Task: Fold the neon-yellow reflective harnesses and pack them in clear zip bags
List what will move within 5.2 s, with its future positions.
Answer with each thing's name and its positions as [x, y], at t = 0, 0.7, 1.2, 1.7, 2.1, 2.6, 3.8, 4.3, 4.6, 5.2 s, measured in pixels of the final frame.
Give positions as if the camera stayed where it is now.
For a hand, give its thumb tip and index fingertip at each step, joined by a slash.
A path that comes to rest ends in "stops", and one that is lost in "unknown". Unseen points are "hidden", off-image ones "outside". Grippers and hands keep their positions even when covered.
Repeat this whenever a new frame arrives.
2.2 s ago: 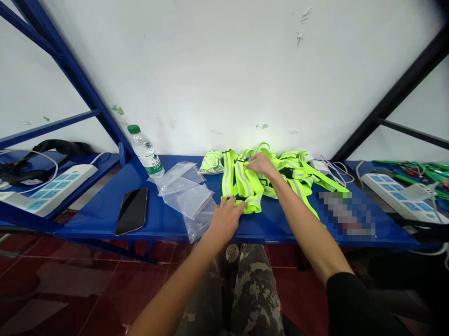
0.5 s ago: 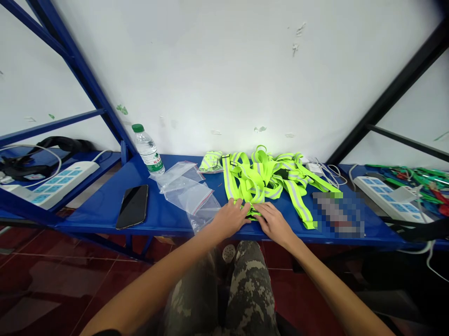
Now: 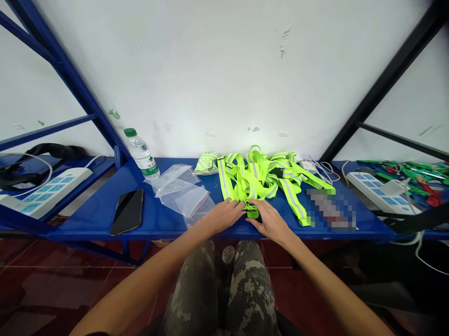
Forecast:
neon-yellow reflective harness: [239, 187] [238, 184] [237, 185] [236, 182] [235, 184] [232, 186] [233, 181] [231, 180] [231, 180] [230, 176]
left hand: [245, 214]/[243, 210] [243, 198]/[239, 195] [238, 193]/[238, 195] [237, 193]/[238, 194] [236, 193]/[237, 195] [234, 192]/[234, 193] [230, 184]/[229, 188] [228, 182]/[226, 183] [228, 183]/[224, 181] [228, 179]/[226, 181]
right hand: [249, 219]/[248, 201] [243, 203]/[246, 201] [241, 179]/[247, 176] [232, 166]/[235, 172] [248, 180]/[249, 178] [224, 177]/[232, 178] [237, 188]/[237, 187] [235, 186]/[232, 185] [232, 203]/[231, 189] [234, 182]/[234, 185]

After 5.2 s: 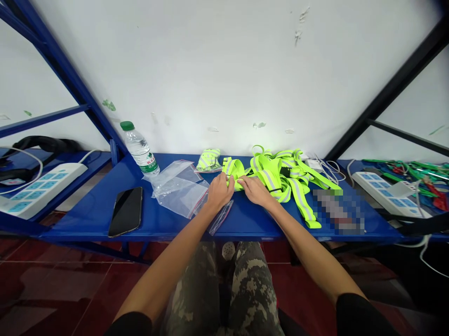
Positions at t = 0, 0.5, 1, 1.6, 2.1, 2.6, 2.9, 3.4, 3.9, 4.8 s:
neon-yellow reflective harness: [234, 175] [235, 180] [237, 179] [236, 184] [236, 187] [236, 187] [234, 186] [229, 180] [244, 166] [239, 181]
clear zip bag: [218, 217] [218, 217] [218, 217] [218, 217] [218, 217] [218, 217] [218, 217] [212, 200] [212, 189] [209, 181]
left hand: [232, 177]/[230, 180] [230, 173]/[228, 178] [231, 171]/[228, 173] [230, 170]/[226, 170] [232, 171]/[232, 168] [229, 167]/[226, 162] [230, 172]/[228, 162] [223, 204]/[221, 202] [225, 191]/[228, 192] [225, 178]/[225, 179]
right hand: [239, 181]/[238, 184] [237, 178]/[237, 182] [238, 191]/[236, 183] [238, 178]/[237, 178] [232, 195]/[235, 179] [231, 195]/[228, 177] [230, 193]/[227, 177] [231, 187]/[230, 174] [242, 171]/[247, 159] [240, 188]/[238, 175]

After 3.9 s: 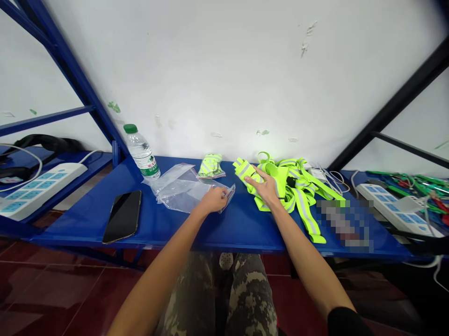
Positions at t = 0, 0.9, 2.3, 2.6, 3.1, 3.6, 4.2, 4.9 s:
neon-yellow reflective harness: [247, 174] [242, 189] [246, 194] [245, 193] [246, 190] [246, 189] [247, 191] [249, 194]
clear zip bag: [213, 196] [211, 188] [214, 188] [216, 186] [218, 187] [222, 183] [227, 181] [228, 181]
left hand: [226, 198]/[229, 200] [227, 185]/[227, 186] [233, 188]/[235, 189] [235, 188]/[238, 189] [237, 187]/[237, 187] [232, 189]/[231, 190] [234, 199]/[236, 200] [245, 201]/[242, 187]
right hand: [245, 179]/[250, 166] [242, 196]/[240, 182] [243, 199]/[241, 185] [240, 199]/[239, 186] [242, 193]/[247, 181] [246, 191]/[249, 182] [249, 184]/[252, 183] [245, 185]/[251, 186]

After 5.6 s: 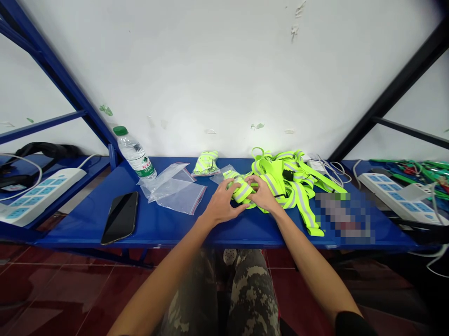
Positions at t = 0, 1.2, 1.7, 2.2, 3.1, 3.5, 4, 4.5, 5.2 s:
neon-yellow reflective harness: [240, 188] [240, 179] [243, 178] [243, 176] [242, 176] [237, 175] stops
clear zip bag: [232, 179] [240, 175] [243, 175] [243, 174] [242, 175] [237, 175] stops
left hand: [246, 205]/[241, 186] [243, 192]/[244, 181] [242, 187]/[243, 175] [232, 182]/[236, 184] [243, 191]/[242, 185] [226, 187]/[231, 184] [236, 189]/[237, 186] [230, 193]/[234, 190] [231, 188]/[232, 183]
right hand: [243, 194]/[245, 183] [243, 187]/[247, 183] [248, 178]/[255, 182] [252, 180]/[253, 182] [255, 185]/[254, 184] [250, 193]/[243, 187] [250, 193]/[244, 195] [250, 196]/[247, 198] [245, 195]/[241, 193]

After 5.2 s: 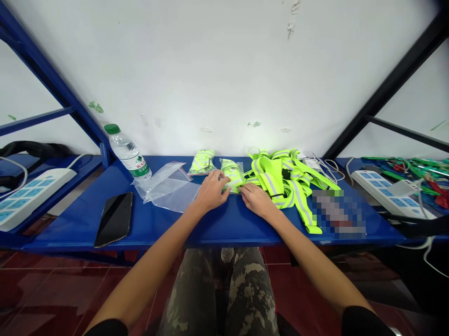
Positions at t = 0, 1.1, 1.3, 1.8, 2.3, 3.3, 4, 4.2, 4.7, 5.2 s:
left hand: [228, 187]/[230, 181] [250, 182]/[244, 163] [245, 166]/[245, 167] [248, 159]/[244, 158] [253, 161]/[247, 166] [237, 156]/[237, 162] [238, 158]/[237, 162] [237, 158]/[236, 164] [236, 158]/[236, 166] [244, 163]/[241, 167]
right hand: [242, 194]/[238, 192] [253, 165]/[254, 164] [251, 170]/[247, 166] [249, 166]/[247, 170] [247, 170]/[246, 177] [252, 172]/[256, 168] [251, 171]/[254, 168] [251, 172]/[254, 170] [252, 171]/[258, 168] [250, 171]/[258, 173]

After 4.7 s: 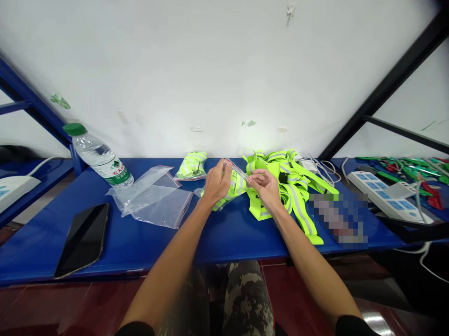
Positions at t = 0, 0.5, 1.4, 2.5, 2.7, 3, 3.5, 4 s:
left hand: [229, 164]/[230, 173] [238, 169]/[235, 173] [244, 176]/[244, 177] [242, 172]/[241, 178] [243, 174]/[241, 177] [235, 169]/[234, 173] [227, 164]/[226, 168] [234, 168]/[233, 171]
right hand: [247, 179]/[254, 174] [245, 179]/[254, 180] [245, 181]/[250, 178] [244, 180]/[246, 184] [245, 180]/[245, 183] [244, 182]/[243, 181] [246, 180]/[247, 184] [245, 180]/[246, 185]

